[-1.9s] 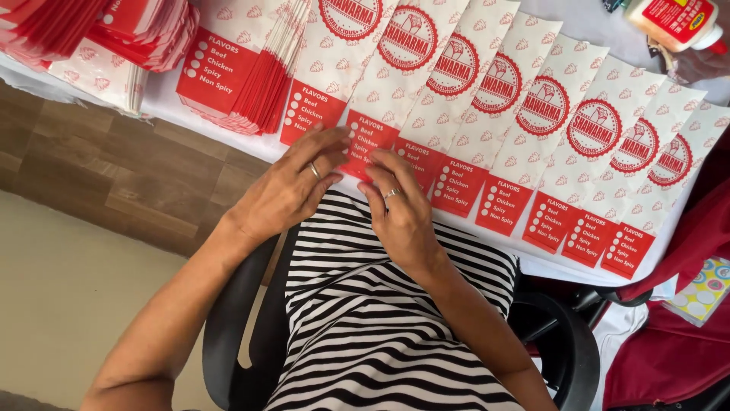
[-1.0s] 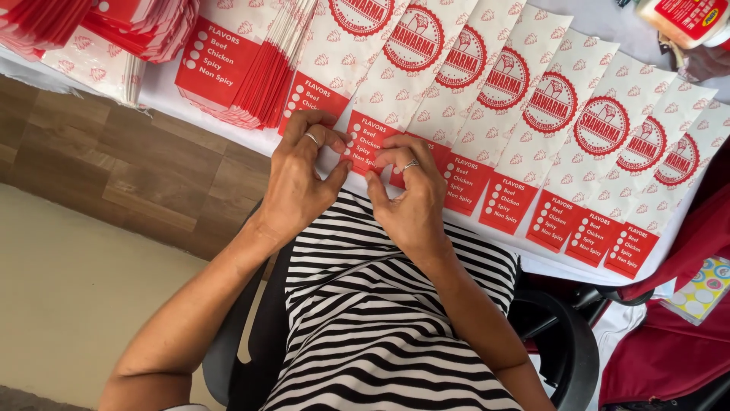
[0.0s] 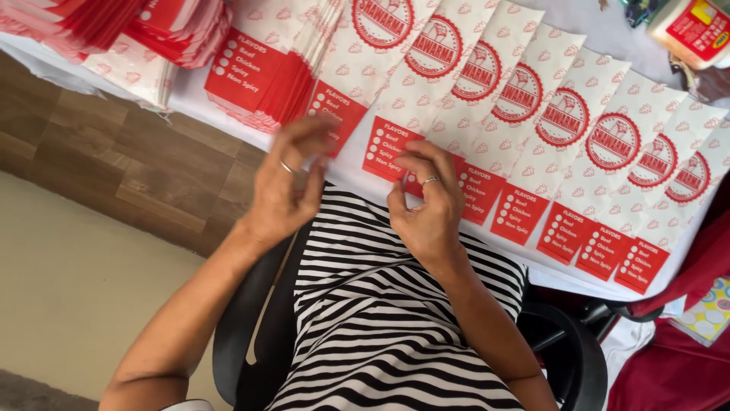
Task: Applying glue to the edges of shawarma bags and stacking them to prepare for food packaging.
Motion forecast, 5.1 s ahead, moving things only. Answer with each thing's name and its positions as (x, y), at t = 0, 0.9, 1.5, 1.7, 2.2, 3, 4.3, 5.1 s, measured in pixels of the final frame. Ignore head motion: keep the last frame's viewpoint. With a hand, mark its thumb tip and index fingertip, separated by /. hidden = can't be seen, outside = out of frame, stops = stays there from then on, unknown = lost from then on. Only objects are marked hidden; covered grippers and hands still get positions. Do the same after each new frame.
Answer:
bunch of red and white shawarma bags: (530, 139) (530, 139) (530, 139) (530, 139) (530, 139) (530, 139) (507, 136) (535, 123)
left hand: (329, 159)/(338, 146) (309, 155)/(316, 148) (310, 141)/(303, 140) (309, 142)/(306, 127) (319, 139)/(299, 121) (317, 152)/(336, 148) (494, 131)/(452, 68) (529, 132)/(511, 120)
right hand: (395, 176)/(392, 163) (329, 169)/(335, 164) (334, 154)/(344, 162) (325, 149)/(336, 147) (338, 160)/(338, 147) (393, 180)/(405, 152) (511, 168)/(573, 142) (619, 188)/(664, 132)

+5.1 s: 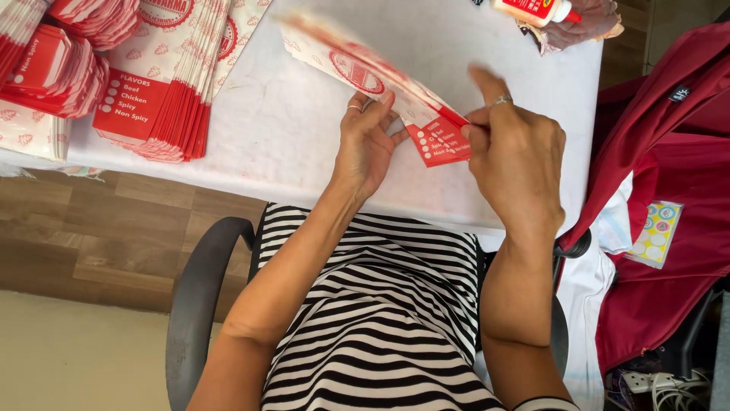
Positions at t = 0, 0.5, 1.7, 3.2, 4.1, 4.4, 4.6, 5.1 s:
bunch of red and white shawarma bags: (382, 86) (374, 97) (436, 127) (426, 144) stops
left hand: (389, 97)/(379, 93) (389, 108)/(368, 75) (387, 127)/(361, 82) (386, 134)/(359, 84) (383, 132)/(369, 92) (386, 128)/(371, 89) stops
right hand: (474, 125)/(477, 66) (469, 156)/(503, 108) (552, 147)/(554, 143) (558, 152)/(587, 97) (535, 157)/(542, 154) (541, 159)/(547, 158) (532, 161)/(538, 160) (531, 168)/(538, 164)

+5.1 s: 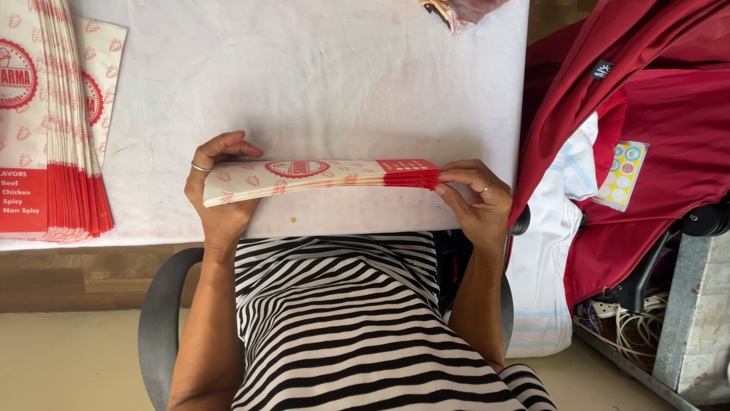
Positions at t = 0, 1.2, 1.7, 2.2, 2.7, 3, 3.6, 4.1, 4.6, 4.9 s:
bunch of red and white shawarma bags: (323, 178) (325, 178) (323, 173) (327, 172) (334, 185) (211, 256) (343, 314) (295, 238) (271, 246) (276, 257)
left hand: (277, 169)/(240, 138) (277, 169)/(242, 137) (277, 167)/(243, 137) (282, 175)/(258, 140) (260, 192)/(171, 107) (362, 312)/(366, 284) (321, 346)/(338, 327) (329, 229)/(314, 168) (318, 195)/(312, 191) (300, 205)/(302, 201)
right hand: (434, 182)/(440, 178) (449, 174)/(454, 171) (428, 187)/(448, 145) (407, 183)/(431, 136) (440, 180)/(457, 162) (398, 243)/(426, 243) (369, 306)/(386, 266) (342, 195)/(346, 165) (317, 196)/(323, 194) (369, 194)/(338, 193)

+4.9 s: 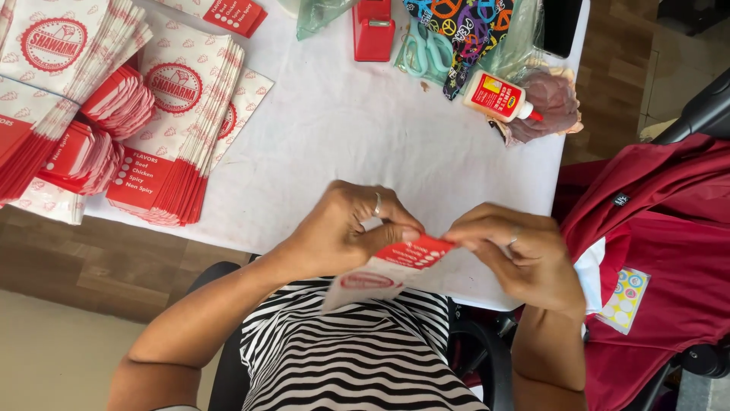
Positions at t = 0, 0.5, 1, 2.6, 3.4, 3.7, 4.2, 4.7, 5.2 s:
bunch of red and white shawarma bags: (386, 269) (376, 259) (431, 190) hidden hidden hidden hidden hidden hidden
brown and peach cloth rag: (547, 103) (547, 103) (547, 103) (547, 103) (547, 103) (547, 103) (630, 59) (468, 163) (467, 176)
left hand: (417, 234)/(420, 232) (420, 228)/(419, 220) (331, 206)/(341, 154) (275, 163)/(254, 137) (283, 163)/(264, 140) (282, 163)/(266, 141) (299, 159)/(286, 141) (471, 168)/(473, 164) (440, 166)/(454, 171)
right hand: (466, 239)/(447, 233) (433, 251)/(430, 215) (513, 198)/(533, 185) outside (558, 96)/(565, 79) (611, 84)/(608, 80) (661, 78)/(670, 89) (450, 195)/(446, 178) (441, 210)/(439, 195)

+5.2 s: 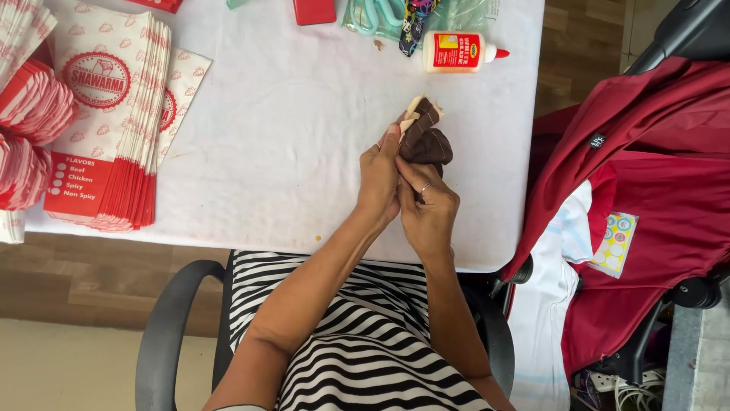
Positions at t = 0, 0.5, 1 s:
brown and peach cloth rag: (422, 135) (411, 139) (418, 173)
left hand: (395, 128)/(412, 132) (406, 152)/(411, 170) (380, 164)/(355, 159)
right hand: (400, 175)/(394, 159) (412, 161)/(411, 140) (433, 170)/(441, 148)

